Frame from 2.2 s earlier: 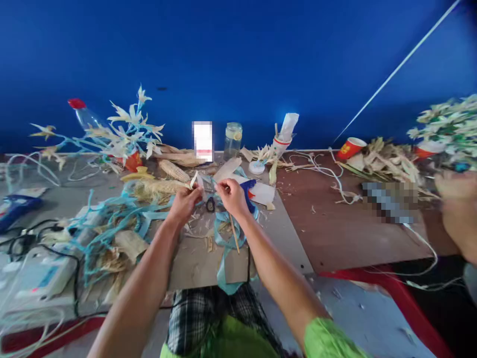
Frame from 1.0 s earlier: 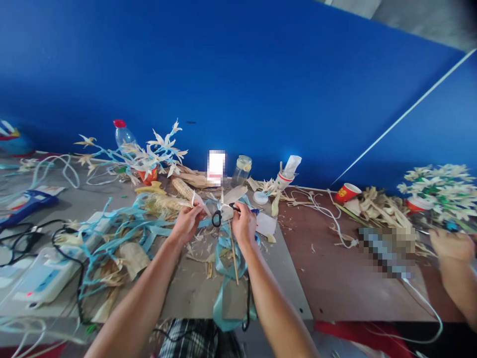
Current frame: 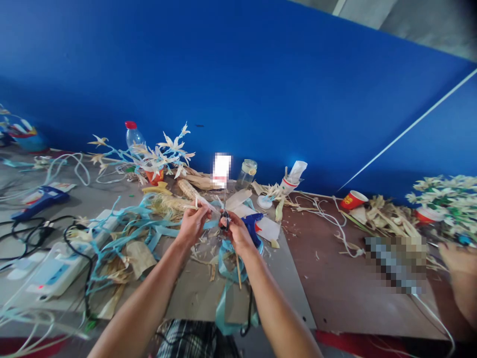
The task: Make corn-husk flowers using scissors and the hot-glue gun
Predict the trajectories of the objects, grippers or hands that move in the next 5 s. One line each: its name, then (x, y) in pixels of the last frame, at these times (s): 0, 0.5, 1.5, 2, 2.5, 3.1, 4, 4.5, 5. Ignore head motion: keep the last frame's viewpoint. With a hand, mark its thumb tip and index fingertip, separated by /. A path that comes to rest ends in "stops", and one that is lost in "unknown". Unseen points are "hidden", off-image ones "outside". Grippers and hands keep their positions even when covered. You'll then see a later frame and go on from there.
black-handled scissors: (224, 215) (234, 215) (224, 218) (216, 223) (216, 222) (216, 221) (224, 214) (223, 224) (219, 233)
small corn-husk flower: (199, 204) (205, 206) (194, 204) (189, 203) (196, 205) (197, 205) (203, 207) (210, 211) (209, 209)
left hand: (210, 206)/(206, 208) (215, 210)/(213, 212) (204, 202)/(203, 207) (200, 202)/(197, 205) (208, 204)/(206, 209) (209, 205)/(208, 212) (215, 210)/(214, 214) (221, 216)/(220, 219) (219, 214)/(217, 218)
right hand: (221, 220)/(220, 212) (227, 216)/(234, 209) (218, 221)/(223, 214) (209, 231)/(212, 221) unknown

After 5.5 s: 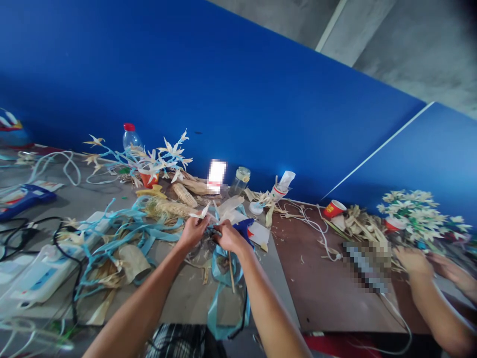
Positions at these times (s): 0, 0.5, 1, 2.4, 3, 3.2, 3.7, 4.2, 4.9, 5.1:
small corn-husk flower: (203, 213) (203, 214) (209, 220) (219, 217) (220, 219) (219, 220) (219, 219) (219, 220) (215, 218) (214, 217)
left hand: (212, 217)/(209, 223) (211, 217)/(211, 223) (216, 225)/(218, 227) (221, 226)/(220, 223) (222, 229)/(221, 229) (220, 229)/(220, 230) (220, 229)/(220, 231) (222, 229)/(219, 227) (219, 225)/(217, 226) (218, 223)/(214, 223)
right hand: (214, 235)/(214, 230) (216, 228)/(209, 228) (217, 223)/(214, 220) (228, 217)/(227, 219) (226, 218)/(226, 220) (225, 218)/(225, 220) (226, 219)/(225, 220) (225, 218)/(225, 219) (236, 214)/(234, 214) (243, 213)/(242, 212)

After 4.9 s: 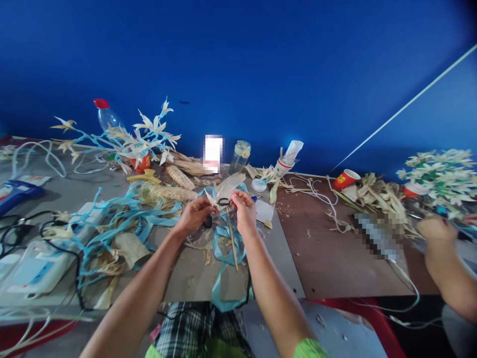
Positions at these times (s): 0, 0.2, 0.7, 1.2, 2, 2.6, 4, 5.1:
small corn-husk flower: (212, 200) (209, 199) (209, 198) (209, 194) (205, 193) stops
blue hot-glue gun: (253, 202) (253, 202) (243, 208) (247, 198) (232, 204) (250, 201) (229, 209) (234, 209)
white paper sheet: (265, 212) (265, 212) (265, 212) (230, 188) (216, 198) (212, 209) stops
long pale corn husk: (232, 183) (232, 183) (232, 183) (232, 183) (235, 187) (244, 191) stops
left hand: (215, 207)/(214, 208) (214, 205)/(211, 206) (213, 205)/(209, 205) (212, 203)/(207, 205) (210, 202)/(206, 203) (209, 202)/(206, 204) (206, 199)/(202, 201) (206, 200)/(202, 201)
right hand: (233, 194)/(232, 194) (242, 192)/(241, 191) (243, 215)/(253, 209) (249, 206)/(251, 201) (238, 213)/(240, 204) (259, 196)/(245, 196) (232, 216)/(222, 217) (236, 214)/(226, 219)

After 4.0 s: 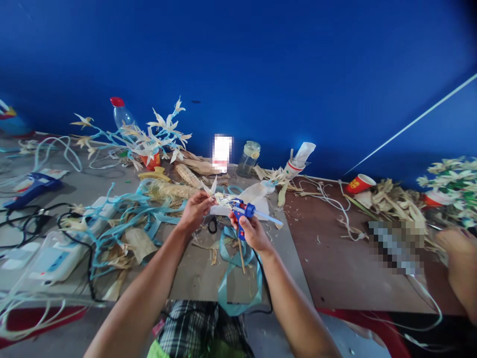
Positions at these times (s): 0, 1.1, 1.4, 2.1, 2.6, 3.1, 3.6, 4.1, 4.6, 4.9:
blue hot-glue gun: (243, 210) (247, 211) (246, 211) (249, 211) (250, 212) (250, 211) (249, 205) stops
right hand: (241, 217)/(230, 217) (245, 215)/(234, 220) (244, 216)/(233, 221) (247, 215)/(234, 220) (249, 216)/(234, 220) (249, 216)/(236, 219) (245, 211)/(251, 207) (237, 208)/(233, 202) (222, 205)/(218, 200) (222, 208)/(218, 201)

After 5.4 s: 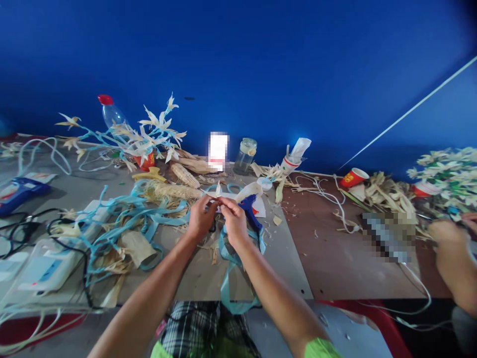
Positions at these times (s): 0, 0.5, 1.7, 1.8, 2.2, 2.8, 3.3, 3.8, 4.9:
small corn-husk flower: (216, 193) (218, 195) (214, 194) (214, 195) (220, 199) (222, 201) (206, 189) (201, 186) (194, 186)
left hand: (217, 202)/(219, 204) (216, 202)/(217, 206) (213, 201)/(213, 206) (213, 201)/(213, 206) (218, 205)/(220, 208) (216, 205)/(219, 210) (205, 196)/(205, 199) (202, 194)/(203, 197) (198, 192)/(197, 195)
right hand: (221, 205)/(217, 198) (230, 198)/(227, 199) (255, 186)/(249, 200) (252, 187)/(245, 199) (228, 200)/(230, 205) (235, 200)/(237, 202) (245, 194)/(244, 198) (231, 201)/(228, 200) (218, 215)/(218, 218)

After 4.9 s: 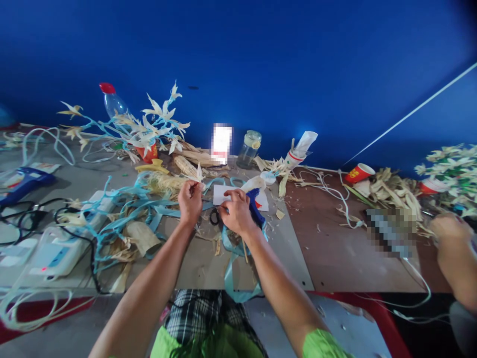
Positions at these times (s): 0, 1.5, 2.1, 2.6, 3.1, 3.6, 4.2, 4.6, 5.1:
small corn-husk flower: (198, 178) (208, 184) (206, 180) (214, 185) (216, 190) (216, 190) (211, 190) (212, 190) (215, 191)
white paper sheet: (223, 195) (228, 183) stops
left hand: (201, 185)/(200, 187) (210, 189)/(208, 188) (209, 186)/(208, 189) (222, 194)/(221, 194) (227, 201)/(223, 196) (230, 202)/(224, 196) (223, 194)/(221, 198) stops
right hand: (221, 208)/(220, 211) (223, 198)/(223, 195) (230, 182)/(226, 181) (234, 187)/(236, 181) (229, 189)/(228, 188) (227, 191)/(228, 193) (224, 192)/(222, 193) stops

